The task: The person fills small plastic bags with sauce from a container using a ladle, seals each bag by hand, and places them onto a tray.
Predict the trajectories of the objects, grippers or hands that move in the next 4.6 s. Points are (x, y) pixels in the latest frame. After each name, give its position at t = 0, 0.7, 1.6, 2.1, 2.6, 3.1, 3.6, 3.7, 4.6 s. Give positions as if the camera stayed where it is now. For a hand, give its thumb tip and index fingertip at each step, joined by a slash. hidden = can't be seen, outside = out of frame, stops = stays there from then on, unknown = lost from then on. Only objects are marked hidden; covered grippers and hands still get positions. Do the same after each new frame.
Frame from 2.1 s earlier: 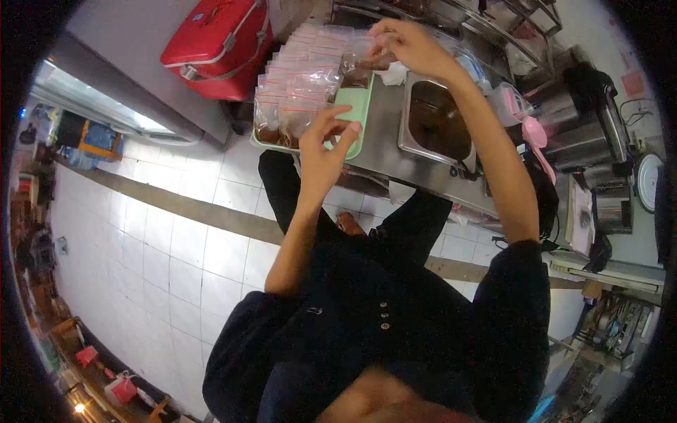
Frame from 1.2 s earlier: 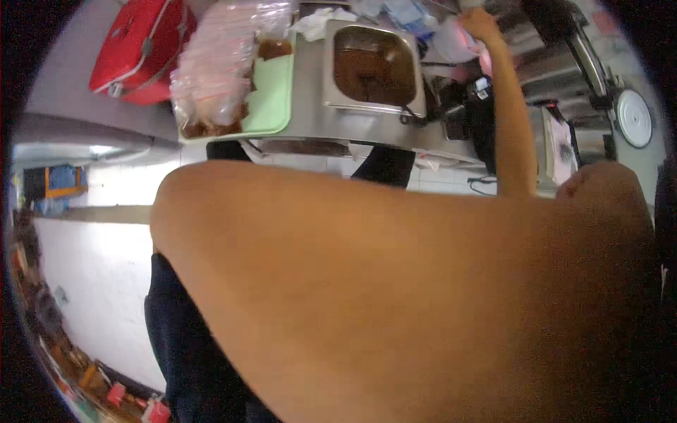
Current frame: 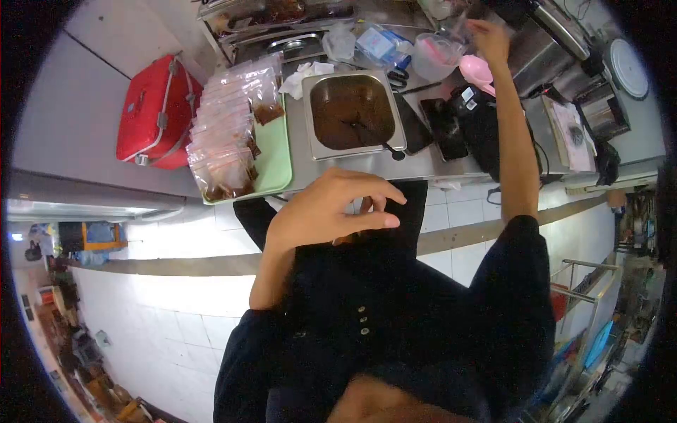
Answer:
black ladle: (372, 135) (372, 135) (372, 135) (372, 135) (372, 135) (372, 135) (362, 97) (362, 109) (381, 100)
small clear zip bag: (461, 30) (382, 164) (354, 196) (358, 192) (356, 215) (338, 205) (312, 215) (311, 217) (296, 129)
left hand: (394, 227)/(397, 202) (386, 185)/(385, 178) (361, 208)/(358, 201) (368, 205)/(358, 198) (361, 196)/(359, 183) (350, 220)/(339, 186) (324, 230)/(312, 194) (324, 238)/(308, 194) (312, 143)/(291, 113)
right hand: (463, 28)/(464, 24) (395, 171)/(400, 160) (365, 206)/(365, 196) (374, 198)/(370, 189) (371, 213)/(373, 201) (374, 170)/(383, 154) (383, 95)/(379, 91) (384, 106)/(375, 105) (406, 107)/(399, 111)

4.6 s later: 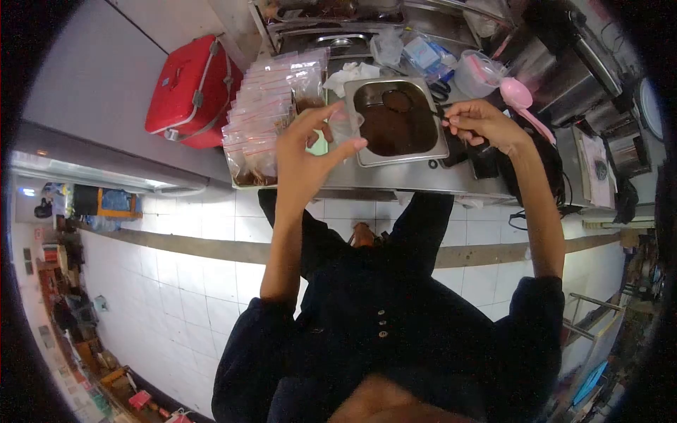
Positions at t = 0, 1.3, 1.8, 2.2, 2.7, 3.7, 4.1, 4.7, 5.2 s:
black ladle: (425, 110) (438, 74) (439, 79) (443, 64) (431, 87) (402, 143) stops
small clear zip bag: (345, 127) (398, 105) (398, 103) (397, 101) (376, 93) (371, 115) (339, 131) (312, 100) (308, 95)
left hand: (360, 143)/(341, 110) (416, 110)/(388, 58) (420, 112)/(393, 54) (415, 112)/(386, 55) (395, 112)/(363, 60) (355, 108)/(350, 100) (335, 125)/(322, 108) (291, 169)/(292, 164) (323, 117)/(320, 107)
right hand: (450, 121)/(443, 124) (476, 95)/(469, 93) (480, 100)/(470, 96) (486, 84)/(477, 87) (397, 99)/(399, 90) (388, 106)/(387, 97) (351, 111)/(348, 105) (309, 88)/(311, 85) (301, 84)/(306, 77)

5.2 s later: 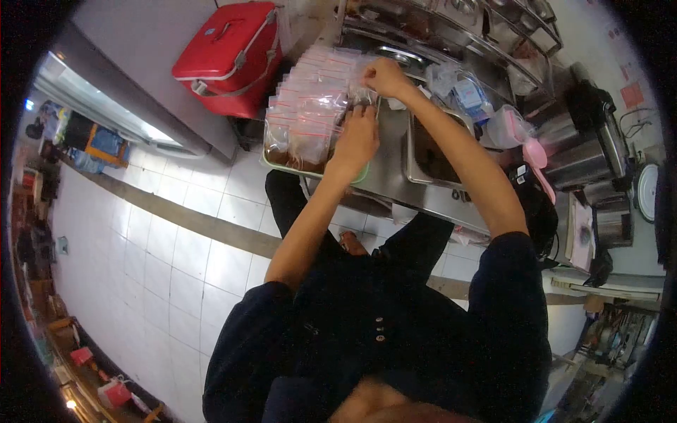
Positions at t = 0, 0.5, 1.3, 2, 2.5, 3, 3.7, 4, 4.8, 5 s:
black ladle: (473, 174) (473, 174) (473, 174) (473, 174) (473, 174) (461, 170) (450, 145) (454, 165) (477, 151) (496, 133)
small clear zip bag: (363, 96) (376, 88) (376, 94) stops
small clear zip bag: hidden hidden (490, 161) (461, 167) (449, 214) (411, 179) (387, 183) (388, 179) (437, 135) (436, 132)
left hand: (376, 122)/(375, 112) (391, 124)/(384, 109) (474, 167)/(470, 165) (465, 189)/(452, 181) (465, 205)/(471, 180) (417, 196)/(418, 160) (393, 203)/(389, 165) (395, 199)/(396, 160) (446, 151)/(437, 119) (449, 148)/(438, 118)
right hand: (359, 83)/(364, 78) (526, 114)/(528, 105) (505, 149)/(515, 140) (472, 178)/(476, 171) (457, 220)/(459, 202) (467, 184)/(478, 181) (465, 159)/(459, 154) (469, 176)/(464, 175) (498, 168)/(488, 163) (521, 154)/(510, 148)

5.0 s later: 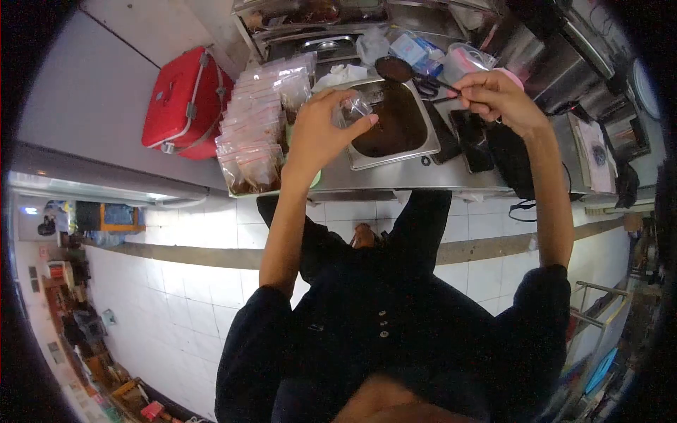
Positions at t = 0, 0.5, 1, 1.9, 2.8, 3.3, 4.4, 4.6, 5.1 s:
black ladle: (425, 80) (415, 64) (415, 68) (423, 58) (403, 138) stops
small clear zip bag: (355, 110) (380, 98) (382, 99) (374, 98) (350, 107) (342, 133) (296, 104) (298, 103) (297, 96)
left hand: (375, 121)/(354, 95) (395, 104)/(380, 78) (397, 105)/(383, 78) (387, 104)/(375, 75) (341, 104)/(336, 91) (330, 124)/(327, 116) (317, 183)/(317, 176) (324, 157)/(318, 147) (321, 110)/(313, 104)
right hand: (466, 91)/(452, 90) (461, 82)/(448, 78) (460, 89)/(447, 84) (466, 77)/(454, 74) (363, 91)/(360, 80) (351, 120)/(353, 108) (293, 92)/(294, 90) (296, 76)/(299, 69) (474, 54)/(475, 50)

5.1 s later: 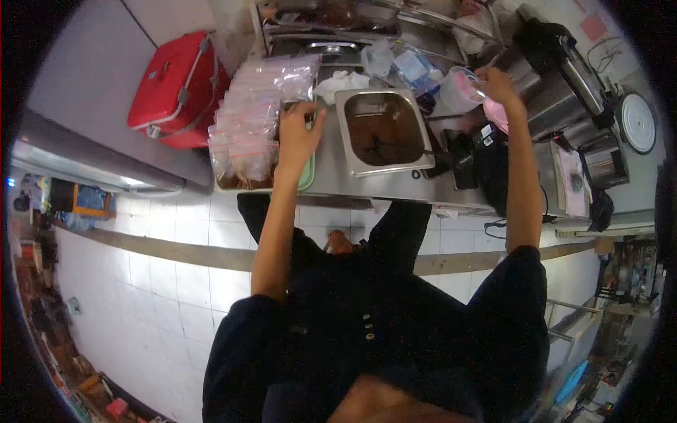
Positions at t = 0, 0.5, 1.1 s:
small clear zip bag: (470, 85) (429, 89) (366, 127)
left hand: (323, 113)/(315, 105) (407, 108)/(405, 99) (376, 145)/(371, 145)
right hand: (474, 79)/(474, 76) (443, 91)/(448, 88) (386, 150)/(388, 139)

